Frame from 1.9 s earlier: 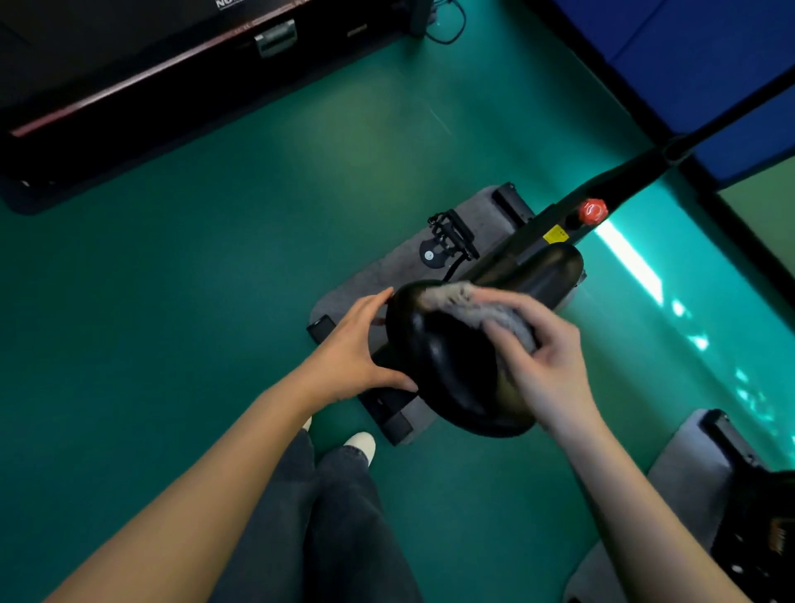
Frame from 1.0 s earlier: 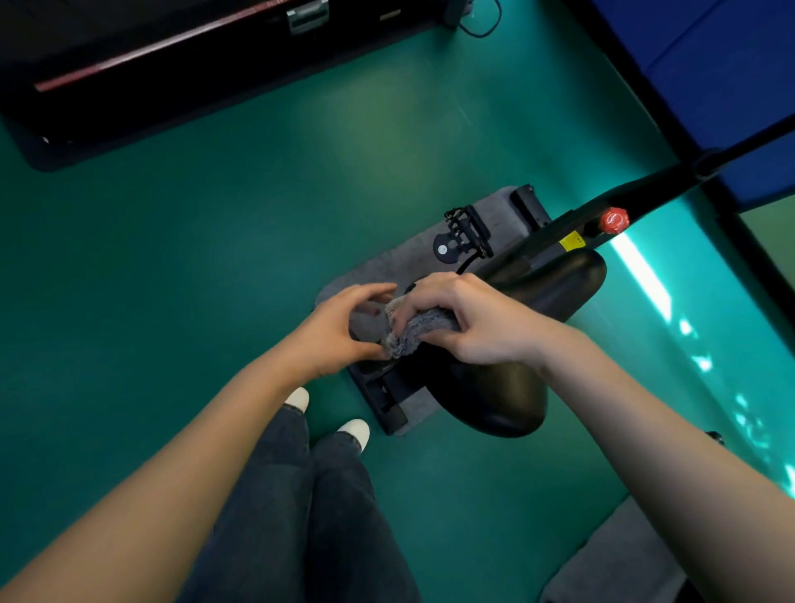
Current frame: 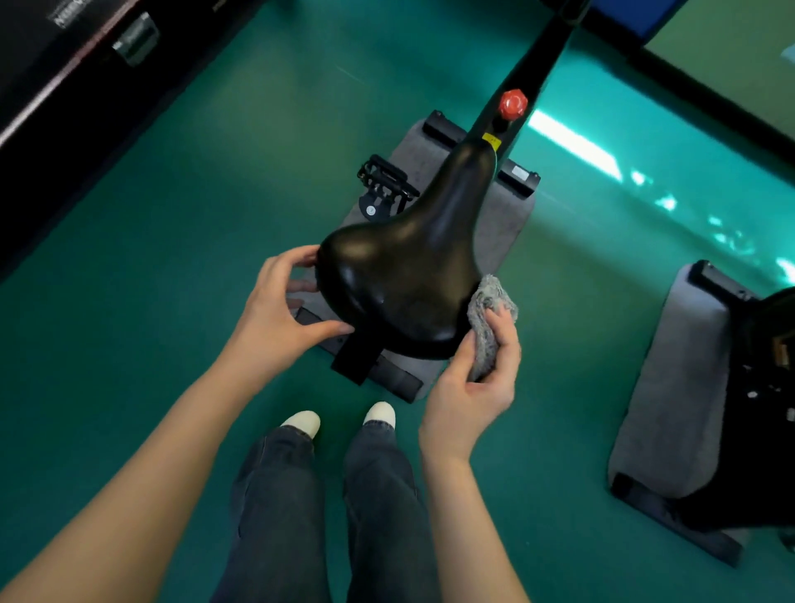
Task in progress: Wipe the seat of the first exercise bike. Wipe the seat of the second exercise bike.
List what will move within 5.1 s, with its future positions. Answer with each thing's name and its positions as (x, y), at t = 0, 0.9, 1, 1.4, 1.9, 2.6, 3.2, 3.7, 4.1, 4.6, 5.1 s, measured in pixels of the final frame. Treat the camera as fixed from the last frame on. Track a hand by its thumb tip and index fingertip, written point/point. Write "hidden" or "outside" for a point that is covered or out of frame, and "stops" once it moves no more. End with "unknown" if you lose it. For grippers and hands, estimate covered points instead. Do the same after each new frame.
gray cleaning cloth: (487, 321) (462, 431) (501, 487) outside outside outside outside outside outside outside outside
left hand: (352, 329)/(324, 247) (325, 325)/(350, 267) (350, 343)/(380, 287) (532, 549)/(562, 490) outside outside outside outside outside outside outside
right hand: (472, 339)/(484, 315) (459, 436)/(476, 409) (500, 488)/(518, 462) outside outside outside outside outside outside outside outside

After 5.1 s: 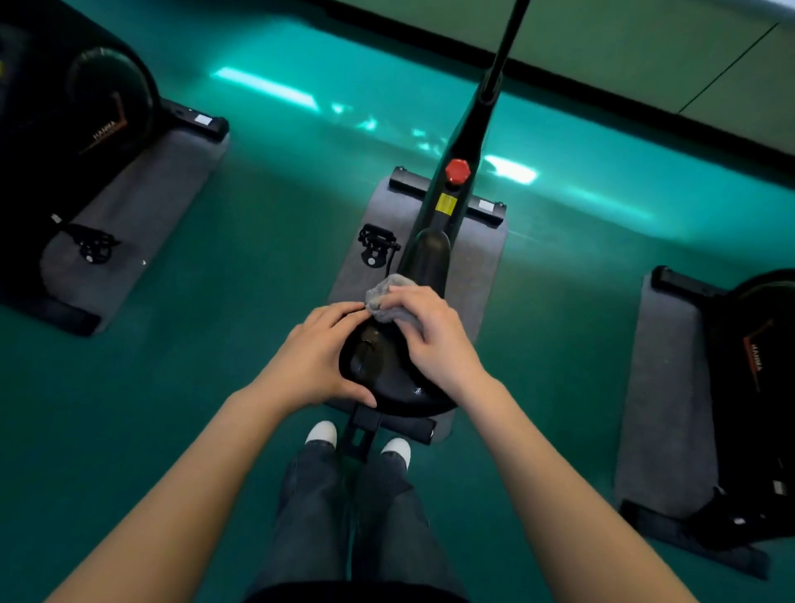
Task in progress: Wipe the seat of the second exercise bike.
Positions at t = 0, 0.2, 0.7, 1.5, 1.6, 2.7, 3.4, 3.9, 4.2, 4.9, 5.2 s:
gray cleaning cloth: (389, 300) (417, 308) (392, 276) (456, 308) (457, 324) (448, 422) (454, 347) (441, 357) (423, 312) (350, 289) (324, 331)
left hand: (378, 406)/(371, 309) (380, 405)/(371, 309) (381, 404)/(374, 308) (380, 406)/(374, 310) (382, 406)/(375, 310) (355, 402)/(367, 303) (330, 382)/(354, 306) (332, 382)/(355, 308) (330, 381)/(352, 306) (329, 381)/(335, 313) (345, 391)/(330, 328)
right hand: (400, 316)/(382, 306) (427, 316)/(411, 299) (403, 285)/(384, 283) (458, 323)/(449, 312) (465, 344)/(452, 331) (453, 423)/(467, 412) (452, 377)/(456, 349) (444, 378)/(451, 353) (421, 342)/(422, 314) (365, 295)/(353, 281) (351, 340)/(327, 335)

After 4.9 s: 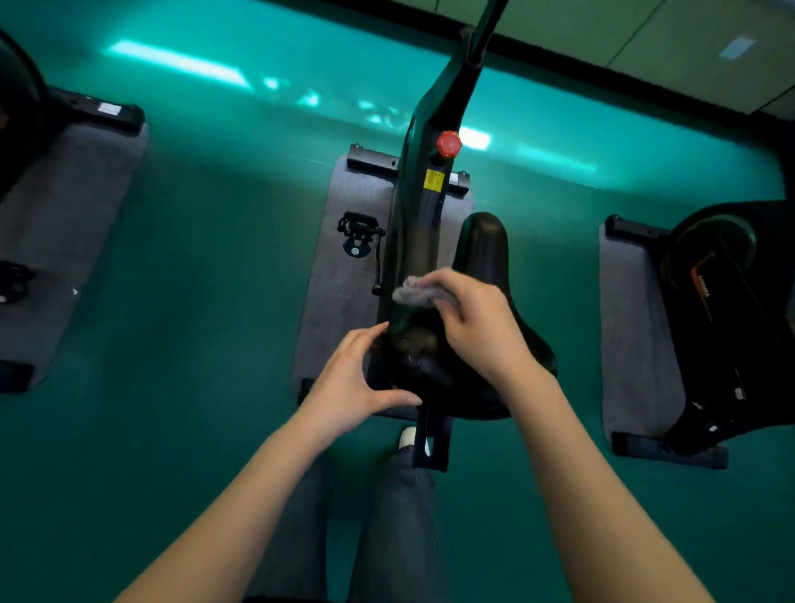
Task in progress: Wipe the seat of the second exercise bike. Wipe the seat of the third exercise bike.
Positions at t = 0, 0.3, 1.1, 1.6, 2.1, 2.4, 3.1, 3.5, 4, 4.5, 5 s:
gray cleaning cloth: (420, 293) (409, 347) (402, 386) (467, 432) (520, 332) (510, 385) (560, 462) (475, 423) (439, 463) (610, 562) outside
left hand: (425, 401)/(392, 321) (447, 408)/(391, 339) (442, 432)/(385, 386) (420, 415)/(386, 372) (449, 411)/(384, 347) (450, 413)/(391, 342) (421, 402)/(388, 339) (409, 396)/(391, 338) (397, 401)/(391, 347) (483, 487)/(481, 421) outside
right hand: (440, 297)/(421, 284) (440, 351)/(416, 351) (414, 378)/(395, 396) (485, 420)/(480, 443) (540, 355)/(525, 342) (524, 423)/(512, 401) (565, 469)/(588, 459) (481, 426)/(505, 424) (448, 465)/(471, 457) (616, 554)/(650, 550) outside

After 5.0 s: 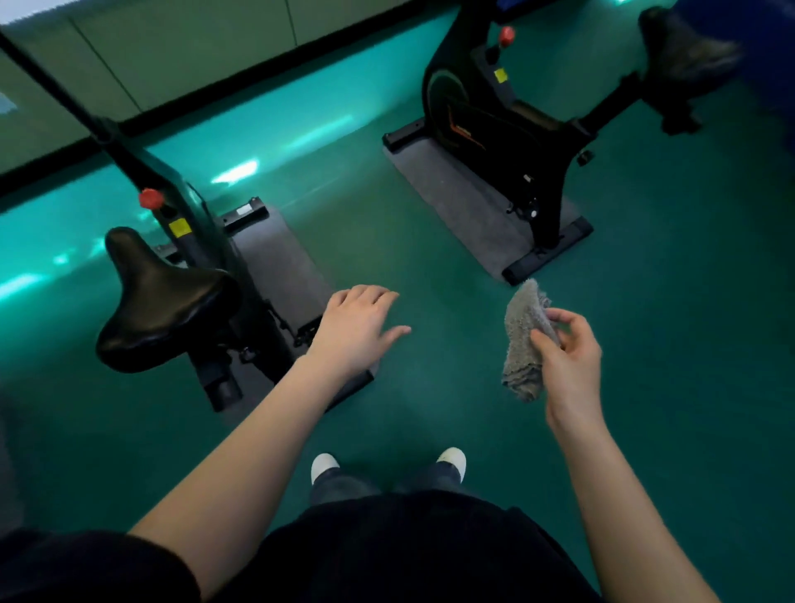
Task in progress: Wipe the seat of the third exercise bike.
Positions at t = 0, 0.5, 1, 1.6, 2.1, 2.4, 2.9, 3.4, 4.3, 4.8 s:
gray cleaning cloth: (525, 339) (703, 312) (738, 173) outside outside outside outside (658, 4) (651, 25) (687, 31)
left hand: (410, 322)/(397, 287) (555, 279)/(534, 244) (593, 177)/(567, 161) (671, 117)/(638, 107) (747, 73)/(709, 63) (729, 50)/(687, 39) (725, 46)/(669, 46) (715, 48)/(665, 49) (710, 51)/(667, 48) (716, 45)/(668, 53)
right hand: (531, 330)/(538, 313) (706, 304)/(725, 287) (736, 173)/(750, 150) outside outside outside outside (670, 9)/(660, 7) (652, 17)/(647, 23) (698, 27)/(694, 32)

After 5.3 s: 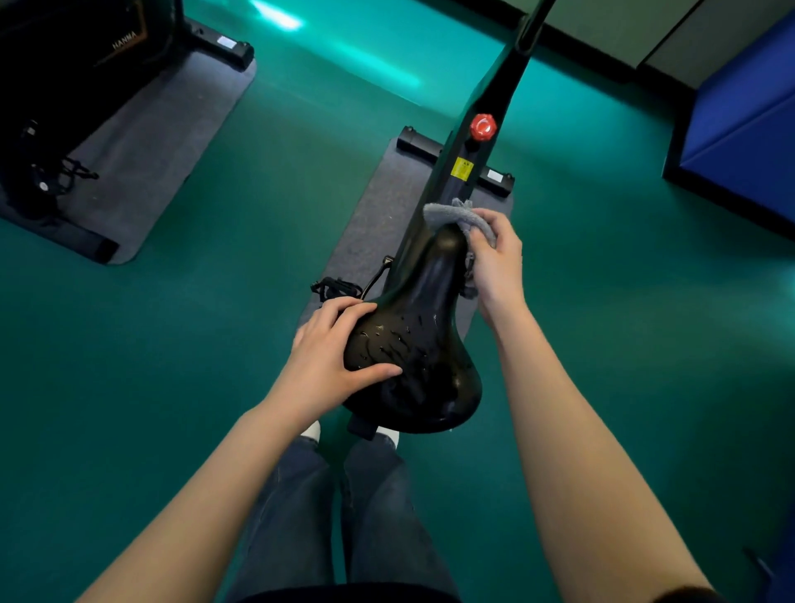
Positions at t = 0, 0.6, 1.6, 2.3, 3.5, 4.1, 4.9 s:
gray cleaning cloth: (463, 226) (482, 378) (479, 360) (473, 431) (411, 388) (452, 308) (384, 277)
left hand: (400, 367)/(377, 303) (401, 368)/(378, 306) (397, 376)/(375, 304) (335, 403)/(360, 309) (329, 396)/(347, 308) stops
right hand: (468, 231)/(463, 217) (481, 397)/(475, 377) (482, 382)/(479, 355) (470, 451)/(490, 430) (388, 425)/(405, 392) (454, 330)/(461, 299) (401, 295)/(390, 269)

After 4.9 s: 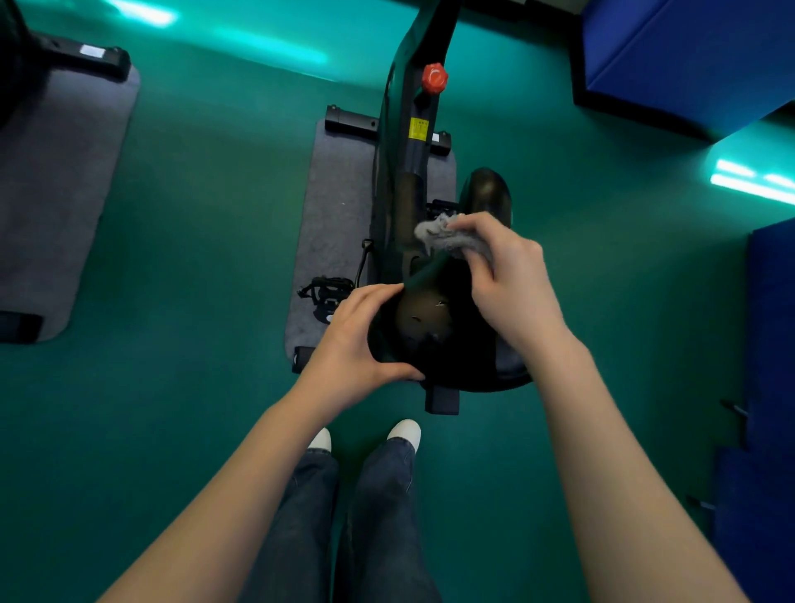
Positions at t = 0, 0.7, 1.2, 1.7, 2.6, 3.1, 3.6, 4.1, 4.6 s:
gray cleaning cloth: (448, 236) (426, 336) (381, 301) (434, 369) (586, 341) (528, 390) (410, 399) (560, 392) (440, 330)
left hand: (425, 377)/(404, 288) (426, 381)/(387, 299) (454, 392)/(375, 322) (454, 391)/(385, 332) (436, 387)/(379, 304) (403, 384)/(386, 309) (382, 374)/(380, 309) (402, 363)/(396, 296) (412, 365)/(400, 294)
right hand: (473, 250)/(454, 226) (454, 341)/(421, 330) (393, 294)/(367, 303) (450, 356)/(438, 379) (595, 350)/(605, 321) (515, 396)/(546, 384) (386, 401)/(421, 389) (549, 405)/(576, 377) (447, 365)/(449, 325)

